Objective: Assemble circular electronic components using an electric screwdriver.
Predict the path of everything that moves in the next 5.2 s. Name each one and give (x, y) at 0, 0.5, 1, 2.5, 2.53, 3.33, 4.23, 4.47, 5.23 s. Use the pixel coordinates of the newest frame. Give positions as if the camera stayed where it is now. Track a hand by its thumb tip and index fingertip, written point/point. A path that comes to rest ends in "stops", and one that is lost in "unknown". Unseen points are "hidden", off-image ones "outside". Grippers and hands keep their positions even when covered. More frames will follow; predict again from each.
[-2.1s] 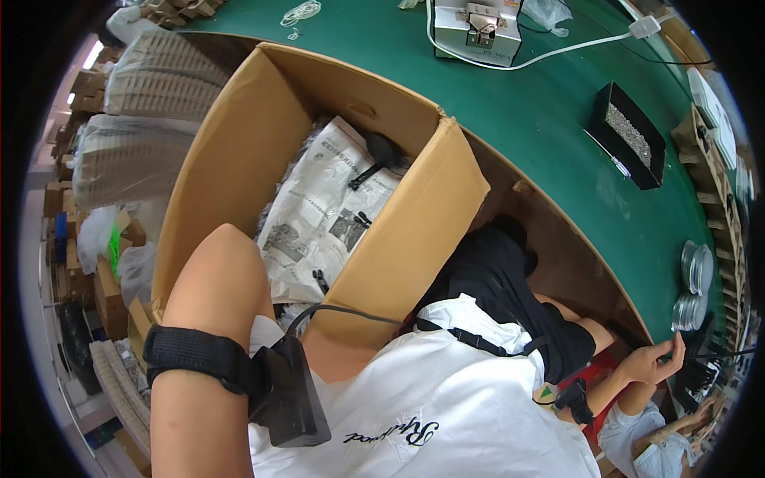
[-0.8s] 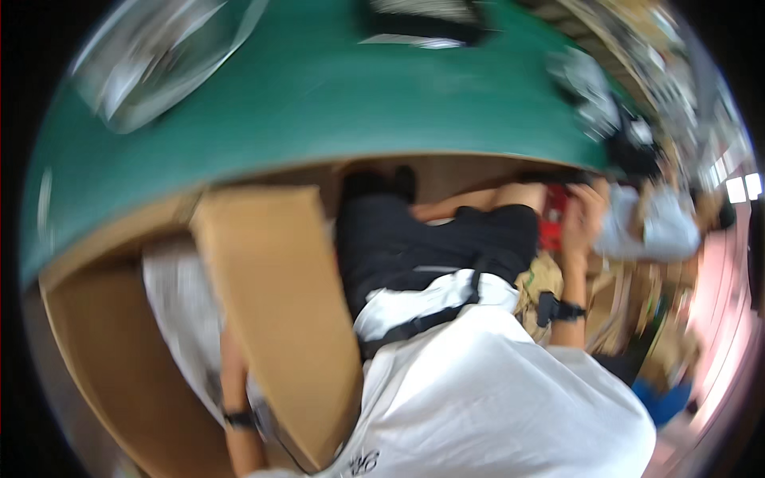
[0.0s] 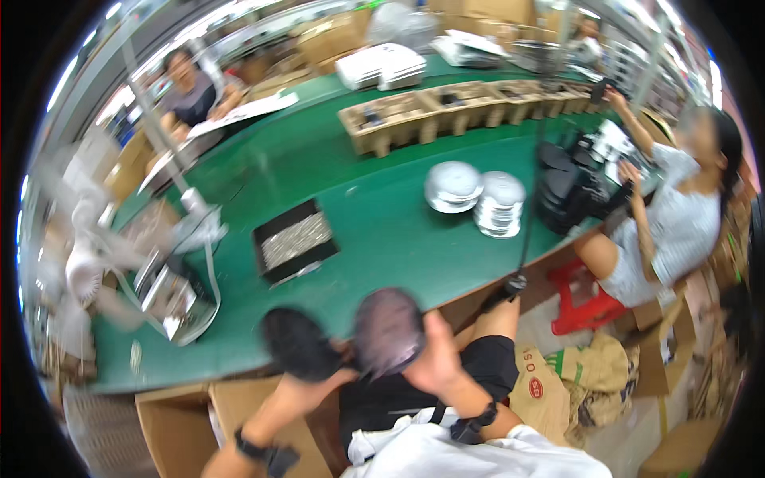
black round plastic base with stem: (388, 331) (453, 286) (413, 292) stops
black round plastic base with stem: (299, 343) (360, 320) (328, 320) (337, 306) stops
silver metal disc with holes: hidden hidden (447, 175) (399, 285) stops
silver metal disc with holes: hidden hidden hidden hidden hidden (446, 178) (351, 305) (349, 306) (344, 307)
left hand: (346, 379)/(346, 363) (376, 355)/(379, 346) (350, 361)/(338, 360) (405, 328)/(382, 285) (404, 328)/(382, 286) (406, 327)/(380, 285) (371, 336)/(335, 301) (371, 340)/(334, 305) (370, 338)/(340, 311)
right hand: (431, 310)/(396, 298) (461, 271)/(458, 250) (431, 226)/(436, 202) (405, 308)/(422, 288) (405, 307)/(422, 287) (450, 194)/(457, 169) (372, 331)/(364, 301) (374, 330)/(362, 297) (364, 322)/(351, 290)

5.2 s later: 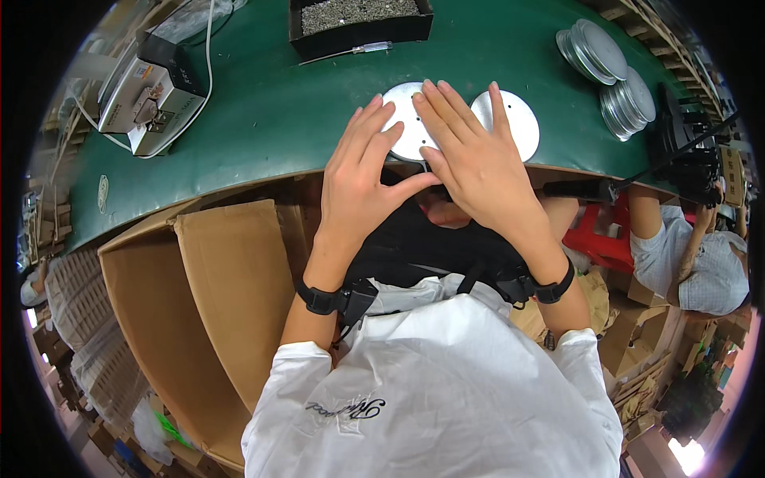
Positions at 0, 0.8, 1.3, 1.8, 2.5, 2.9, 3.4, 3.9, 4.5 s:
black corded electric screwdriver: (581, 190) (581, 190) (581, 190) (581, 190) (537, 194) (448, 175) (617, 273) (627, 302) (631, 289)
left hand: (427, 172)/(404, 125) (425, 181)/(404, 118) (423, 189)/(400, 127) (427, 190)/(411, 129) (397, 11)/(390, 5) outside (460, 214)/(466, 213) (452, 224)/(460, 221) (479, 253)/(479, 249)
right hand: (430, 150)/(427, 101) (433, 187)/(440, 116) (422, 199)/(439, 135) (432, 205)/(438, 131) (534, 192)/(558, 187) (454, 204)/(468, 165) (653, 320)/(653, 272) (676, 359)/(675, 313) (656, 356)/(637, 295)

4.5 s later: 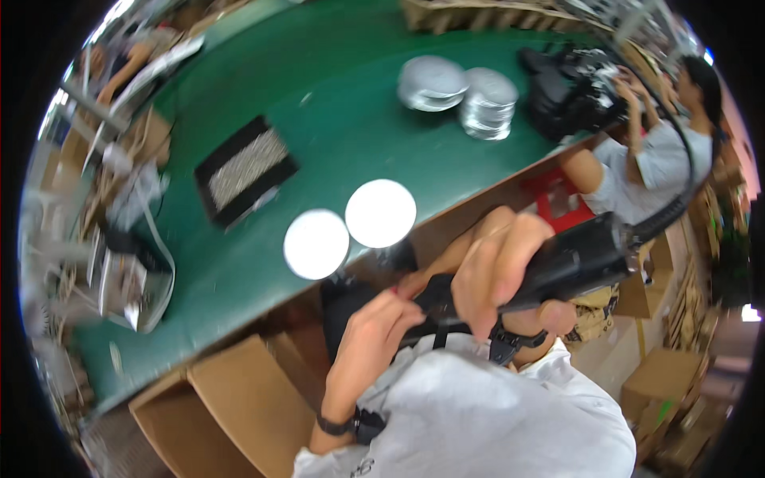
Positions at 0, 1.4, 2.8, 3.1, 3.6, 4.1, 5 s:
black round plastic base with stem: (316, 253) (316, 253) (316, 253) (316, 253) (316, 253) (316, 253) (380, 218)
silver metal disc with holes: (316, 244) (316, 244) (316, 244) (316, 244) (316, 244) (316, 244) (379, 214)
black corded electric screwdriver: (544, 270) (396, 121) (561, 228) (561, 231) (513, 231) (295, 132) (447, 224)
left hand: (414, 318)/(412, 315) (251, 169)/(239, 170) (399, 311)/(390, 302) (408, 324)/(403, 314) (393, 334)/(378, 312) (358, 281)/(272, 230) (394, 245)/(375, 186)
right hand: (558, 327)/(506, 290) (344, 109)/(336, 112) (663, 280)/(617, 230) (631, 282)/(589, 226) (564, 275)/(483, 217) (227, 165)/(243, 173) (435, 225)/(457, 212)

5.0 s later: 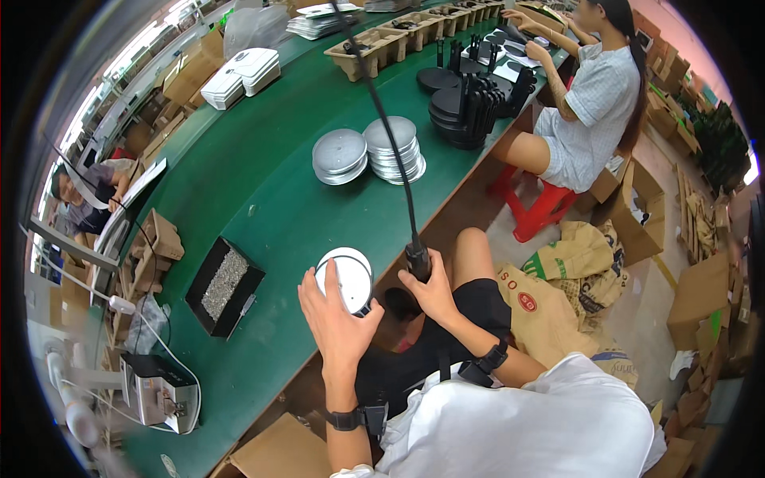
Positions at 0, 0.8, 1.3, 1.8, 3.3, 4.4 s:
black round plastic base with stem: (347, 284) (476, 258) hidden hidden hidden hidden
black round plastic base with stem: (344, 287) (476, 258) hidden hidden hidden hidden
silver metal disc with holes: (343, 283) (474, 255) hidden hidden hidden hidden
black corded electric screwdriver: (417, 265) (452, 220) stops
left hand: (368, 304)/(329, 261) (443, 356)/(388, 305) (323, 399)/(298, 384) outside outside outside
right hand: (403, 272)/(420, 251) (489, 244)/(508, 229) (487, 81)/(471, 65) (511, 96)/(511, 84) (400, 58)/(390, 42) (428, 158)/(418, 136)

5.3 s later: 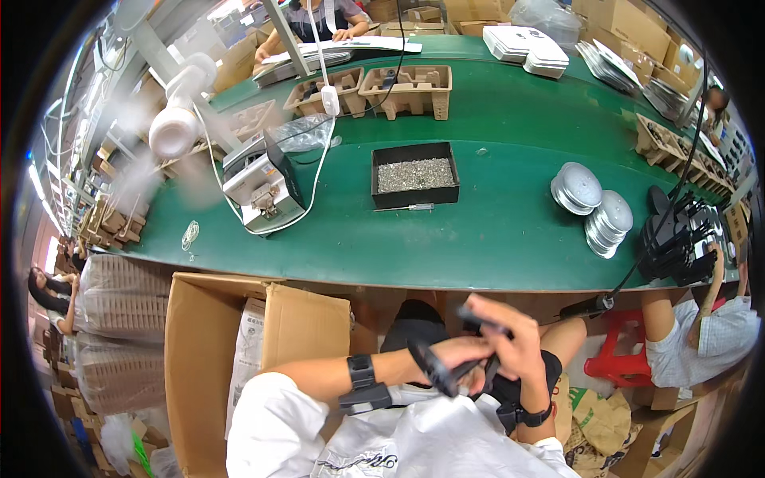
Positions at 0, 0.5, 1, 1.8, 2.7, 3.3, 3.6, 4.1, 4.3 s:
black round plastic base with stem: (484, 323) (507, 266) (498, 273) stops
black round plastic base with stem: (433, 368) (420, 273) (423, 273) (427, 262) stops
silver metal disc with holes: (580, 185) (580, 185) (580, 185) (548, 230) (502, 260) (494, 265) (495, 264) (498, 266) (500, 270)
left hand: (493, 341)/(497, 361) (426, 304)/(449, 317) (419, 306)/(449, 313) (478, 336)/(487, 319) (486, 299)/(483, 246) (483, 299)/(481, 262) (486, 298)/(485, 270) stops
right hand: (493, 332)/(485, 305) (485, 299)/(500, 256) (565, 214)/(584, 187) (546, 268)/(552, 243) (507, 254)/(511, 226) (519, 281)/(510, 257) (515, 282)/(516, 255) (512, 284)/(517, 255) (530, 267)/(535, 238)

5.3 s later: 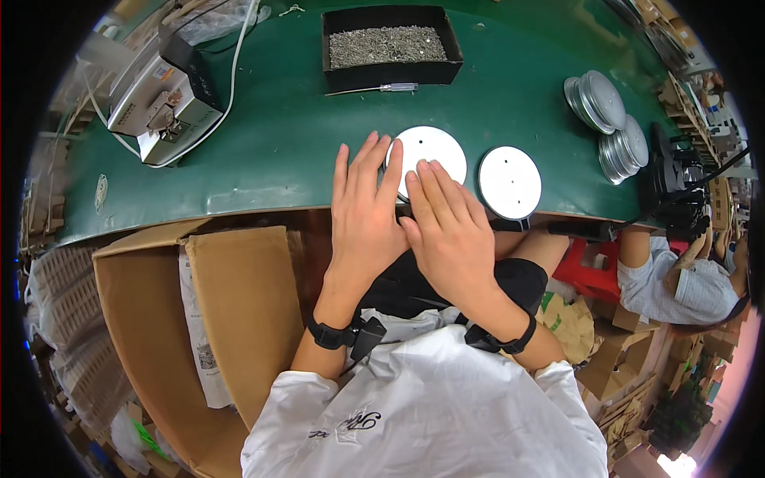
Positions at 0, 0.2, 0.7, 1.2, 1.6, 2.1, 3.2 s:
black corded electric screwdriver: (582, 229) (582, 229) (582, 229) (573, 226) (565, 223) (475, 236) (629, 295)
left hand: (401, 193)/(403, 146) (402, 190)/(401, 144) (428, 217)/(406, 145) (427, 216)/(391, 148) (434, 123)/(414, 69) (379, 27)/(365, 23) (473, 294)/(476, 284)
right hand: (404, 224)/(413, 179) (402, 218)/(413, 175) (510, 206)/(524, 163) (567, 237)/(582, 223) (562, 218)/(570, 212) (463, 265)/(480, 230) (608, 309)/(596, 278)

